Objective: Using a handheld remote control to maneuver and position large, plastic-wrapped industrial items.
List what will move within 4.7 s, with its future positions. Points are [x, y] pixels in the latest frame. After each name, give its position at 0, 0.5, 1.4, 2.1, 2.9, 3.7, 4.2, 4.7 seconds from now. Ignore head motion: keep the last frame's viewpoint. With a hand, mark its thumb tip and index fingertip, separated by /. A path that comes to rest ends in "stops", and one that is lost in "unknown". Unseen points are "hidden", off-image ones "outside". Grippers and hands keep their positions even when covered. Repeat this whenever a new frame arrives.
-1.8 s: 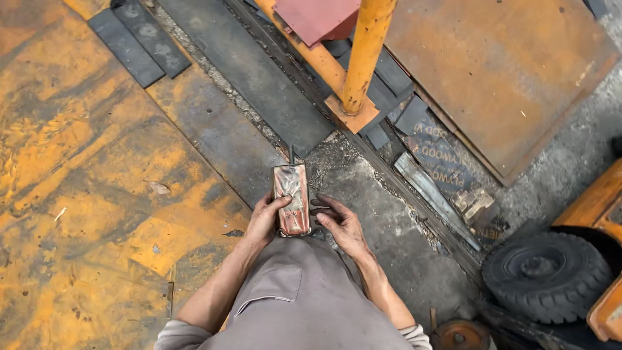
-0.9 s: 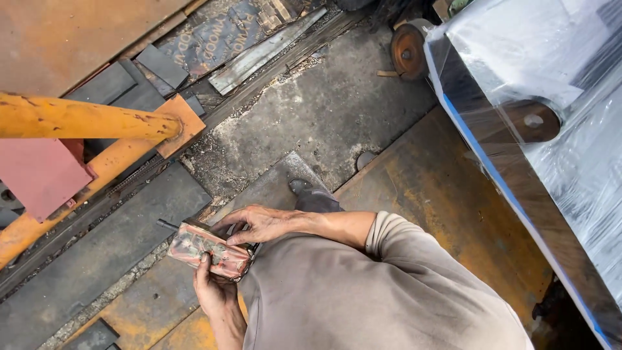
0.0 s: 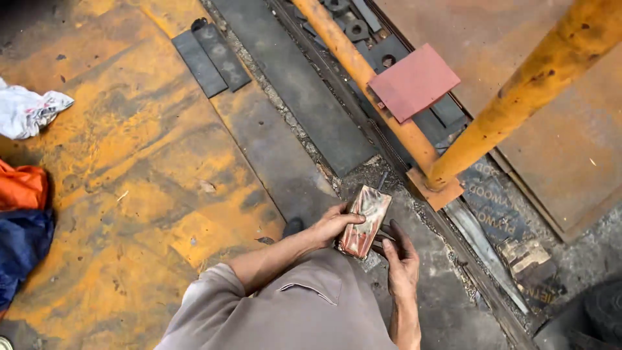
plastic-covered orange remote control with antenna: [364, 222] [345, 231] [394, 231] [400, 240] [395, 237] [382, 233] stops
left hand: [361, 219]/[365, 209] [341, 228]/[343, 216] [381, 222]/[384, 221] [393, 232]/[396, 228] [388, 229]/[389, 225] [373, 226]/[374, 220] [376, 228]/[377, 221] [372, 228]/[370, 224]
right hand: [386, 243]/[392, 225] [370, 243]/[371, 223] [413, 250]/[423, 231] [417, 259]/[427, 244] [413, 255]/[429, 238] [402, 248]/[413, 231] stops

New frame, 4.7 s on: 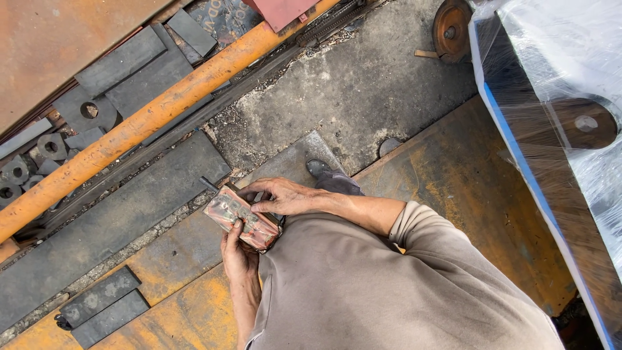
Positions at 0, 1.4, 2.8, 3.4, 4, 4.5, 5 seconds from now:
plastic-covered orange remote control with antenna: [243, 219] [269, 178] [340, 221] [330, 212] [310, 218] [304, 254] [237, 233]
left hand: [238, 223]/[239, 215] [261, 178]/[263, 166] [334, 214]/[338, 204] [323, 205]/[329, 194] [308, 220]/[314, 199] [303, 258]/[300, 240] [237, 232]/[240, 213]
right hand: [252, 212]/[237, 192] [284, 186]/[283, 163] [365, 237]/[371, 214] [349, 236]/[354, 211] [328, 245]/[341, 216] [329, 273]/[326, 245] [259, 242]/[255, 213]

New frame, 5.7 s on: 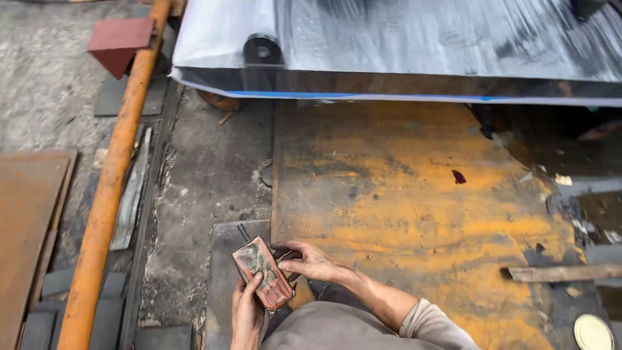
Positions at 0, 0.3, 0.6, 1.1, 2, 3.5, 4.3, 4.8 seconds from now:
plastic-covered orange remote control with antenna: [262, 274] [276, 256] [302, 253] [368, 250] [377, 255] [362, 270] stops
left hand: [259, 277]/[258, 266] [268, 257]/[270, 245] [294, 252]/[298, 244] [363, 250]/[369, 240] [372, 252]/[381, 244] [361, 267]/[369, 260] [359, 263]/[365, 259] [358, 261]/[364, 257]
right hand: [282, 261]/[274, 244] [289, 255]/[295, 229] [308, 259]/[321, 242] [374, 258]/[383, 250] [382, 263]/[392, 258] [373, 277]/[381, 271] [359, 277]/[376, 267] [359, 276]/[377, 266]

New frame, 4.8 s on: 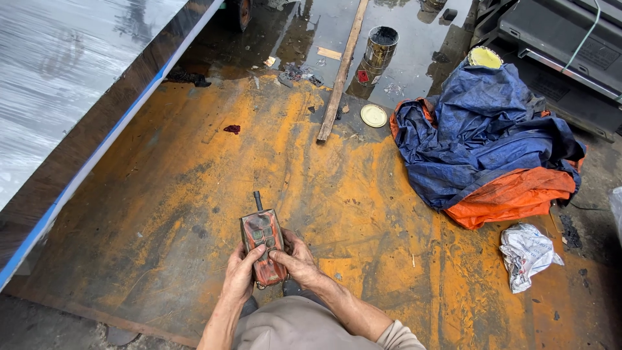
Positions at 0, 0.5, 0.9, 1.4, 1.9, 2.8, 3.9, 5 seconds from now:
plastic-covered orange remote control with antenna: [264, 248] [261, 231] [259, 233] [251, 248] [248, 246] [364, 252] [378, 277] [357, 255]
left hand: [259, 247]/[259, 237] [258, 235]/[258, 225] [255, 232]/[255, 223] [251, 239]/[252, 235] [248, 236]/[251, 234] [370, 247]/[365, 252] [388, 271]/[380, 278] [367, 247]/[363, 247]
right hand: [270, 254]/[271, 231] [270, 239]/[269, 217] [266, 241]/[267, 217] [259, 256]/[263, 230] [256, 252]/[258, 230] [360, 263]/[369, 256] [375, 283]/[386, 280] [359, 262]/[369, 250]

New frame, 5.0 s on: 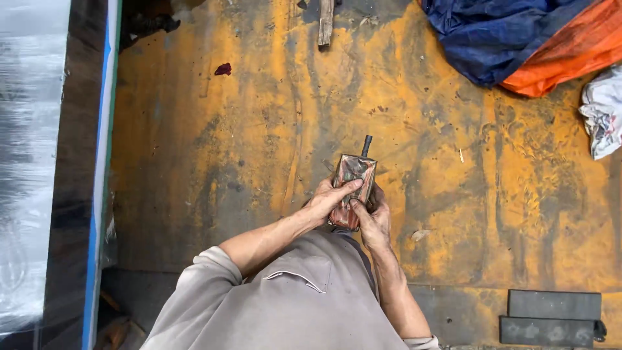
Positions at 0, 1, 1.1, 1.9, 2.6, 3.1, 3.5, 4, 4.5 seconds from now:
plastic-covered orange remote control with antenna: [352, 192] [308, 198] [308, 196] [310, 194] [314, 196] [305, 196] [312, 166] [347, 171] [361, 169]
left hand: [357, 183]/[358, 179] [305, 189]/[307, 181] [306, 189]/[307, 181] [309, 186]/[311, 179] [312, 188]/[314, 181] [310, 190]/[312, 184] [315, 161]/[318, 161] [348, 161]/[349, 163] [365, 160]/[365, 164]
right hand: [356, 200]/[367, 179] [313, 204]/[314, 181] [314, 204]/[316, 182] [315, 201]/[319, 179] [320, 202]/[324, 179] [314, 201]/[319, 177] [319, 176]/[327, 156] [348, 181]/[362, 166] [358, 178]/[373, 165]

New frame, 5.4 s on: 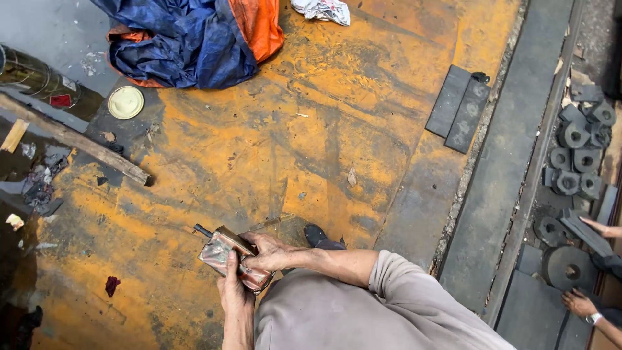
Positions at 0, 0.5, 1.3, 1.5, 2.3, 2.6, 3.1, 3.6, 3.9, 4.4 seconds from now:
plastic-covered orange remote control with antenna: [236, 260] [240, 295] [255, 301] [255, 299] stops
left hand: [230, 256]/[237, 251] [233, 288]/[236, 281] [245, 300]/[244, 292] [246, 296]/[244, 291] [249, 292]/[245, 286] stops
right hand: [245, 264]/[238, 244] [249, 294]/[233, 280] [262, 296]/[242, 283] [261, 295]/[241, 281] [263, 293]/[243, 277] stops

